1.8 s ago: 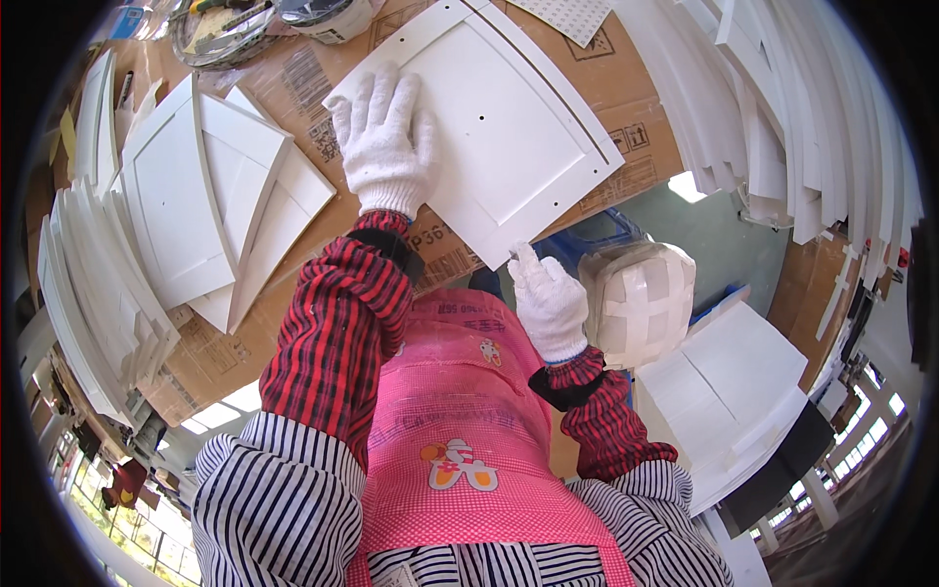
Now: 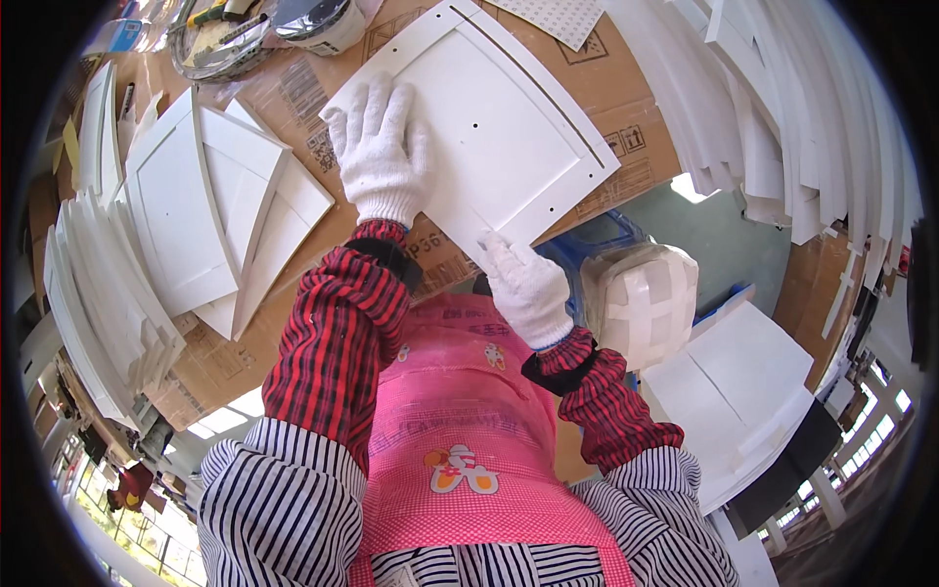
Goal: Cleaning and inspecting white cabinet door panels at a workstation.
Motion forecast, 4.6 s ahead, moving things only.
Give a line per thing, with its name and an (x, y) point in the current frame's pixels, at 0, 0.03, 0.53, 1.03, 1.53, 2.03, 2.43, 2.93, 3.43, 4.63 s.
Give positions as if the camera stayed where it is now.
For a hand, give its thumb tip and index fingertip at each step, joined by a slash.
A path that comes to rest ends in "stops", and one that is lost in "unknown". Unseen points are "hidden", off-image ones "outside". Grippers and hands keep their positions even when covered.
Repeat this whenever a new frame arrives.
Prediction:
white cabinet door panel with groove and drilled holes: (475, 128) (476, 128) (478, 128) (473, 129) (474, 126) (435, 166) (436, 165) (429, 171) stops
small black-handled knife: hidden hidden hidden hidden hidden (549, 240) (488, 191) hidden hidden hidden
left hand: (418, 124)/(408, 88) (418, 124)/(408, 88) (416, 123)/(409, 86) (414, 124)/(406, 90) (416, 121)/(409, 85) (407, 171)/(404, 122) (395, 188)/(380, 147) (386, 190)/(375, 153) stops
right hand: (481, 264)/(482, 243) (480, 264)/(482, 242) (561, 197)/(560, 171) (578, 200)/(577, 175) (611, 153)/(613, 148) (543, 249)/(542, 233) (498, 211)/(483, 181) (500, 259)/(473, 242) (498, 239)/(469, 229) (537, 65)/(524, 45)

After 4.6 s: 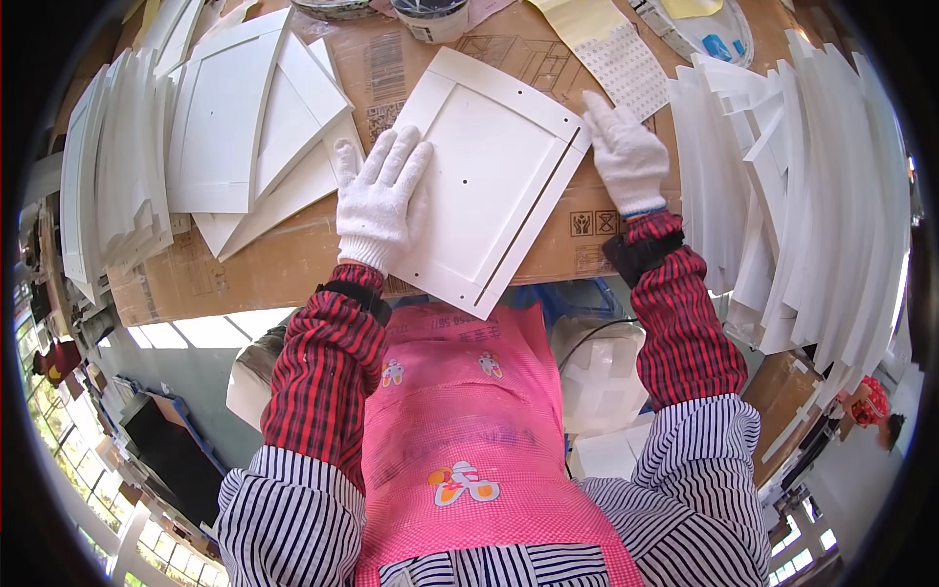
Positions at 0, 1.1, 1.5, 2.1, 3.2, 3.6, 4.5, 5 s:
white cabinet door panel with groove and drilled holes: (467, 182) (467, 177) (468, 178) (471, 178) (472, 179) (473, 180) (488, 177) (488, 177)
right hand: (596, 126)/(593, 105) (508, 302)/(494, 276) (514, 303)/(498, 275) (508, 280)/(485, 267) (534, 302)/(509, 285) (490, 308)/(490, 283) (372, 302)/(357, 268) (400, 382)/(421, 369)

